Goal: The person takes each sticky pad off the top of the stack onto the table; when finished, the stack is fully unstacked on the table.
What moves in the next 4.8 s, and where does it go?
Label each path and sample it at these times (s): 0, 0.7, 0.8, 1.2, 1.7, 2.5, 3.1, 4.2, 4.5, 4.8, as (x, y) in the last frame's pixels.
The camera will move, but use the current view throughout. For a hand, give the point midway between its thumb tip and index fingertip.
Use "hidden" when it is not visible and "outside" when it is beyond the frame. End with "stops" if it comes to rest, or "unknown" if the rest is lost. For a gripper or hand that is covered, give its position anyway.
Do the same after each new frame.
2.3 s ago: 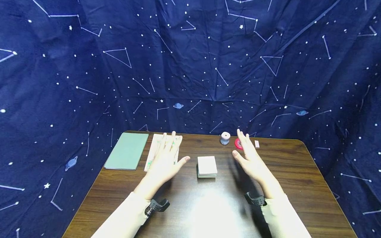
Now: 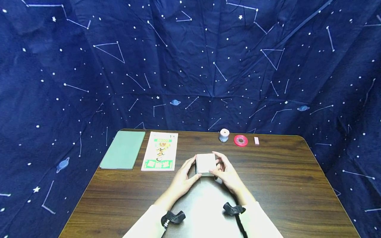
pale square sticky pad: (207, 163) (215, 158) (217, 157) (224, 152) (230, 151) stops
right hand: (204, 160) (212, 155) (214, 154) (223, 150) (227, 150) (225, 152) (226, 153) (220, 151) (213, 155) (208, 158)

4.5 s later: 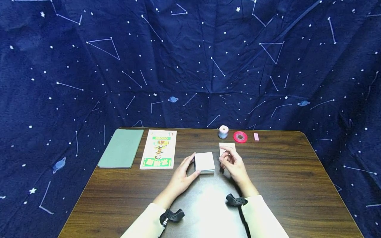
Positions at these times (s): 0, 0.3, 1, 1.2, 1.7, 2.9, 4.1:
pale square sticky pad: (205, 161) (205, 161) (205, 161) (205, 161) (204, 162) (210, 159) (238, 152)
right hand: (212, 152) (207, 155) (203, 158) (203, 158) (203, 159) (207, 157) (234, 147)

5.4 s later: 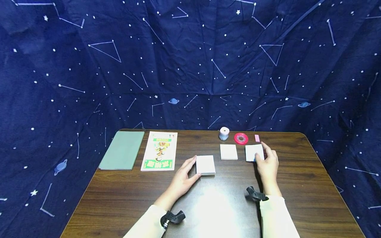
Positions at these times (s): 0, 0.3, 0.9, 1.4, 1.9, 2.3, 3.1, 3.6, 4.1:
right hand: (251, 147) (251, 149) (251, 150) (253, 147) (227, 149) (212, 155) (203, 162) (203, 162) (207, 160)

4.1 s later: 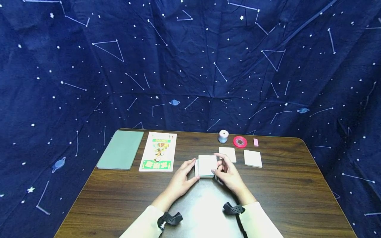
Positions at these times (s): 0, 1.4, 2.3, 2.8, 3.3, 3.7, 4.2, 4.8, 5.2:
pale square sticky pad: (207, 165) (257, 156) (279, 158) (279, 160) stops
right hand: (206, 162) (256, 150) (279, 153) (278, 156) (276, 159) (276, 160) (275, 154) (245, 148) (216, 155)

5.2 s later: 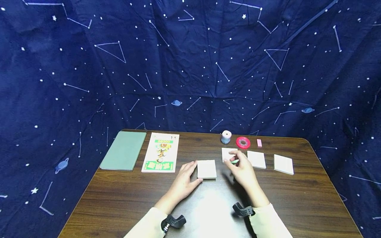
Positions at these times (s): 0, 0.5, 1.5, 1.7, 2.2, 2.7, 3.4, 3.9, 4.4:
pale square sticky pad: (207, 169) (207, 169) (207, 169) (206, 169) (207, 168) (212, 169) (232, 174) (233, 175) (233, 177)
right hand: (219, 156) (207, 162) (204, 166) (204, 166) (205, 166) (212, 165) (230, 167) (229, 168) (228, 170)

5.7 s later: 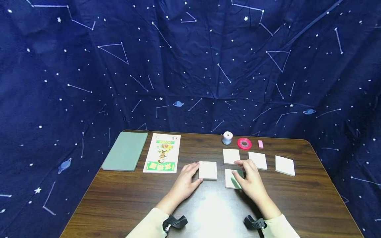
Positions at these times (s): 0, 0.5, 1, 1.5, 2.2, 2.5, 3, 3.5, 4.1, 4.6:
pale square sticky pad: (208, 170) (208, 170) (208, 170) (206, 170) (206, 170) (206, 170) (208, 170) (228, 170) (261, 178) (264, 181)
right hand: (225, 167) (210, 164) (202, 166) (202, 168) (201, 168) (202, 168) (204, 165) (225, 162) (256, 167) (259, 171)

